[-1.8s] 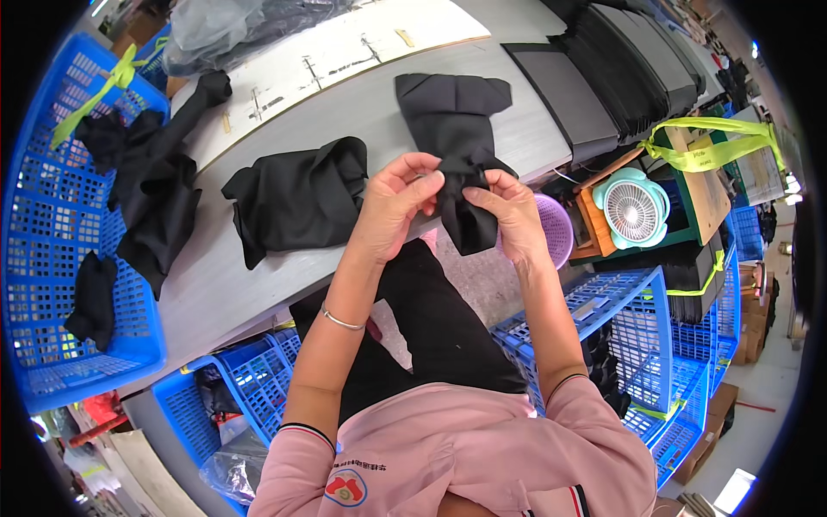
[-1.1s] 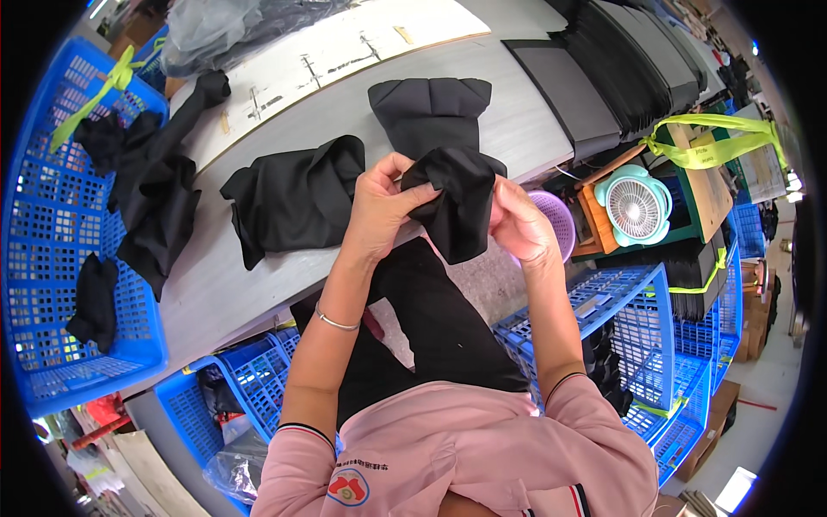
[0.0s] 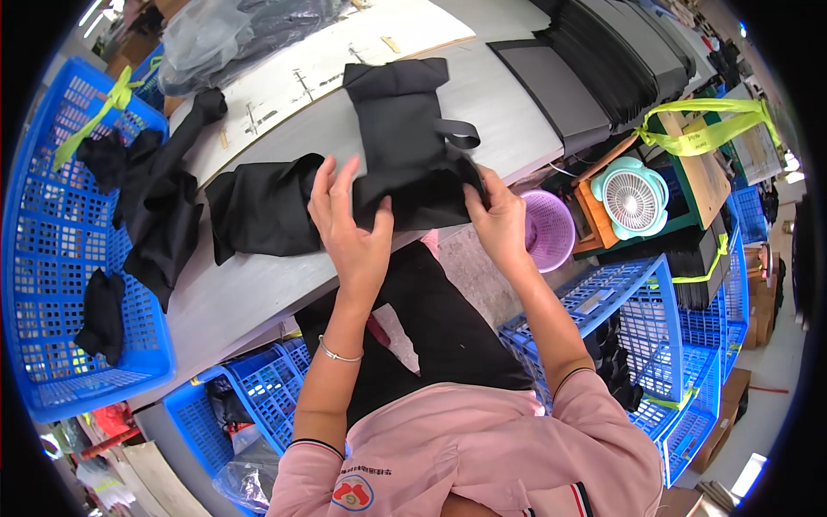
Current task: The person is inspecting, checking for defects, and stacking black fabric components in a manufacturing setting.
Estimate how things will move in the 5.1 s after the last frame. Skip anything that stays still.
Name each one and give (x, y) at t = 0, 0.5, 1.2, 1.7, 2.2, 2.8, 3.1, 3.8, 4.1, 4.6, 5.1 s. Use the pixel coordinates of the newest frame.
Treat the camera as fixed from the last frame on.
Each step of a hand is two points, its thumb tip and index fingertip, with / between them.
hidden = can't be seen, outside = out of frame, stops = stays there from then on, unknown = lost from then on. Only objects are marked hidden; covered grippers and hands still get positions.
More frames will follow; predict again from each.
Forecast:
black fabric sleeve with loop: (406, 145) (381, 148) (381, 148) (381, 148) (375, 136) (418, 153) (470, 172) (460, 184) (453, 182) (437, 183) (438, 174)
flat dark gray insert panel: (556, 90) (546, 76) (494, 212) (476, 264) (456, 266) (463, 291) hidden hidden hidden hidden hidden
left hand: (359, 193)/(351, 163) (391, 194)/(373, 173) (496, 264)/(517, 246) (504, 274)/(515, 267) (382, 221)/(377, 194) (450, 256)/(469, 249) (446, 315)/(432, 262) (446, 264)/(448, 223) (449, 262)/(447, 220) (452, 269)/(439, 217) (398, 264)/(390, 231)
right hand: (470, 187)/(472, 162) (546, 109)/(559, 100) (511, 293)/(517, 290) (520, 313)/(547, 290) (506, 293)/(503, 264) (476, 256)/(470, 230) (477, 218)/(471, 195) (483, 216)/(468, 199) (478, 215)/(461, 202) (472, 217)/(448, 204) (448, 228)/(449, 202)

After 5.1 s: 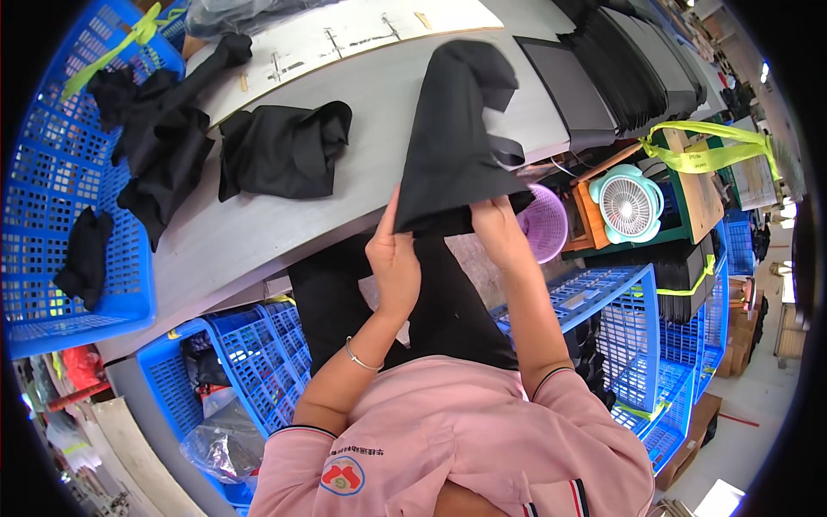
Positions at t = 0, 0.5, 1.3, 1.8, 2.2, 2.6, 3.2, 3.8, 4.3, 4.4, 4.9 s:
black fabric sleeve with loop: (452, 145) (462, 137) (451, 161) (436, 235) (447, 266) (449, 271) (497, 278) (560, 372) (558, 380) (576, 384) (552, 335)
left hand: (405, 223)/(401, 190) (443, 229)/(447, 222) (402, 257)/(400, 244) (402, 234)/(410, 222) (415, 261)/(422, 246) (435, 275)/(424, 256) (464, 289)/(465, 252) (651, 487)/(634, 483) (564, 500)/(599, 450) (575, 378)/(576, 337) (405, 271)/(405, 249)
right hand: (459, 194)/(463, 170) (434, 210)/(432, 191) (437, 245)/(439, 236) (524, 235)/(515, 242) (475, 266)/(467, 260) (467, 257)/(471, 237) (522, 292)/(523, 275) (576, 381)/(578, 380) (577, 389)/(580, 389) (593, 390)/(594, 390) (551, 357)/(553, 364)

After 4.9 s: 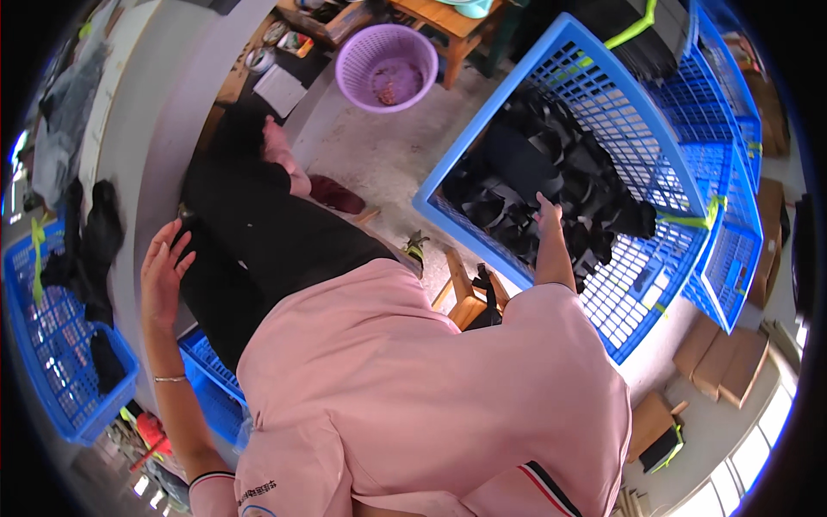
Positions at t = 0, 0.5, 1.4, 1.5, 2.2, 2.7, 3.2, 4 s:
black fabric sleeve with loop: (523, 165) (537, 137) hidden hidden hidden hidden hidden hidden
black fabric sleeve with loop: (103, 226) (103, 226) (103, 226) (103, 226) (103, 226) (103, 234) (113, 214) (133, 231)
left hand: (161, 245)/(172, 223) (177, 246)/(187, 223) (238, 510)/(222, 493) (230, 497)/(219, 481) (167, 508)/(109, 500) (107, 206)/(100, 211) (134, 241)/(131, 239) (122, 222)/(113, 220)
right hand: (535, 191)/(548, 199) (543, 149)/(549, 158) (332, 95)/(291, 77) (285, 98)/(259, 85) (214, 189)/(199, 197) (127, 207)/(117, 214) (149, 226)/(146, 227) (123, 224)/(117, 212)

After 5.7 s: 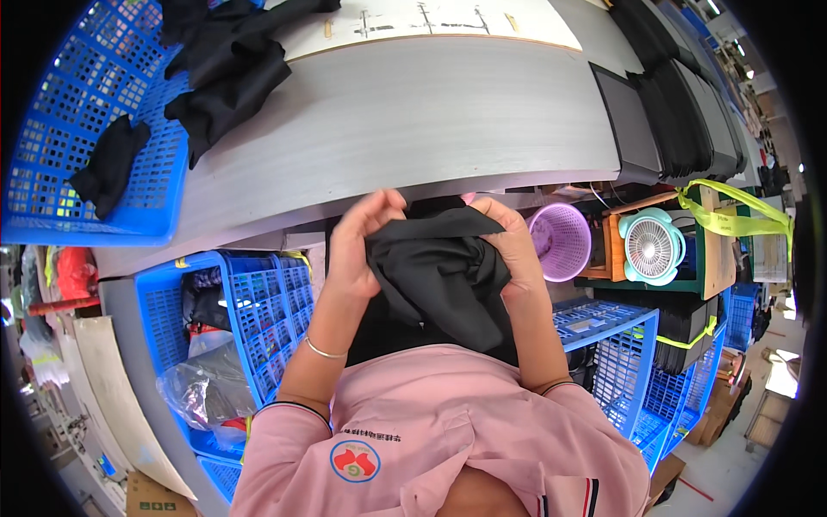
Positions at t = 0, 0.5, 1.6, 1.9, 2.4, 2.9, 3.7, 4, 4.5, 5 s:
black fabric sleeve with loop: (439, 274) (457, 322) (357, 296) (365, 297) (433, 269) (387, 240) (432, 120) (442, 118) (435, 112) (444, 96)
left hand: (382, 196)/(400, 206) (432, 331)/(460, 317) (398, 159)/(388, 133) (406, 170)/(395, 146) (459, 242)/(465, 206) (397, 240)/(402, 212) (361, 174)/(360, 161) (409, 149)/(414, 128) (458, 179)/(457, 169) (395, 129)/(389, 118)
right hand: (468, 221)/(462, 215) (408, 258)/(406, 258) (438, 265)/(437, 257) (411, 273)/(422, 250) (501, 161)/(491, 170) (457, 226)/(463, 189) (524, 134)/(518, 127) (460, 158)/(461, 147) (483, 151)/(474, 136) (510, 138)/(522, 126)

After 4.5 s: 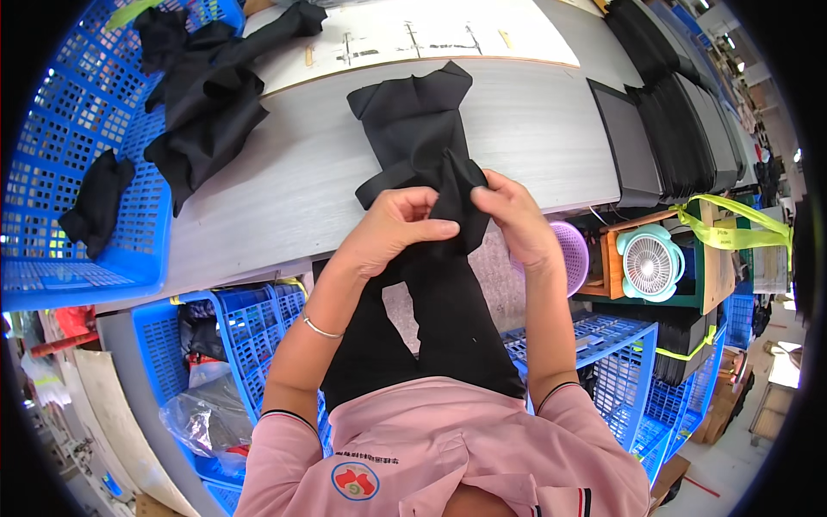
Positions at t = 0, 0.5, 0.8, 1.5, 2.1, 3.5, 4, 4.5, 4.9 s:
black fabric sleeve with loop: (424, 153) (434, 134) (434, 124) (435, 129) (435, 129) (466, 128) (516, 176) (515, 181) (499, 185)
flat dark gray insert panel: (627, 140) (627, 140) (627, 140) (622, 131) (545, 229) (488, 256) (498, 272) (509, 290) (511, 288)
left hand: (450, 228)/(448, 215) (381, 173)/(374, 162) (410, 190)/(390, 169) (376, 235)/(357, 206) (521, 274)/(535, 272) (449, 203)/(474, 187) (472, 303)/(470, 243) (476, 271)/(502, 222) (479, 281)/(499, 227)
right hand: (477, 192)/(466, 175) (505, 175)/(518, 162) (475, 186)/(480, 171) (617, 155)/(626, 156) (535, 301)/(542, 301) (508, 287)/(511, 255) (533, 212)/(518, 192) (536, 226)/(518, 201) (532, 229)/(510, 210)

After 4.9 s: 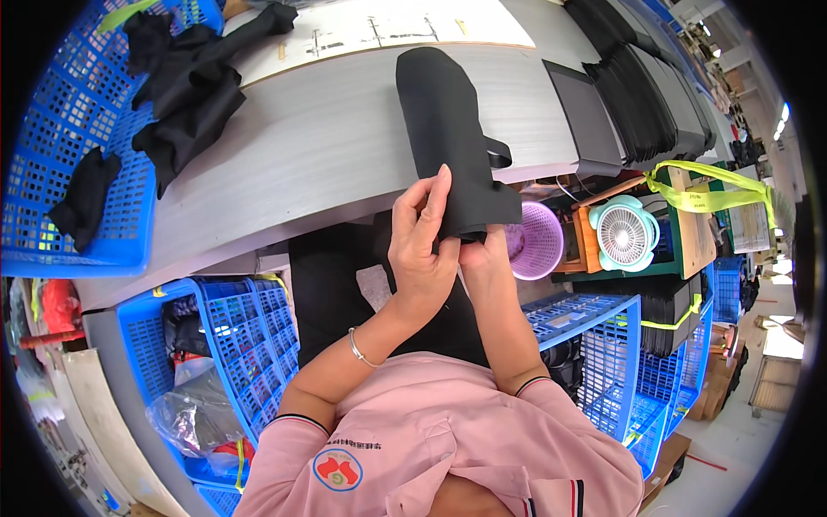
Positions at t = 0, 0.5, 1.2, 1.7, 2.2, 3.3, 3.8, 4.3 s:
black fabric sleeve with loop: (452, 145) (447, 143) (434, 135) (426, 130) (450, 134) (409, 171) (433, 246) (530, 305)
flat dark gray insert panel: (472, 237) (462, 234) (431, 224) hidden hidden hidden hidden hidden
left hand: (441, 236)/(451, 173) (430, 232)/(434, 165) (411, 231)/(395, 169) (390, 224)/(368, 178) (412, 239)/(422, 231) (363, 243)/(358, 225) (387, 253)/(385, 242) (430, 267)/(440, 263)
right hand: (487, 181)/(466, 167) (472, 172)/(451, 161) (446, 160)/(427, 149) (421, 164)/(422, 149) (410, 214)/(408, 187) (393, 256)/(397, 240) (488, 258)/(482, 244) (555, 320)/(546, 310)

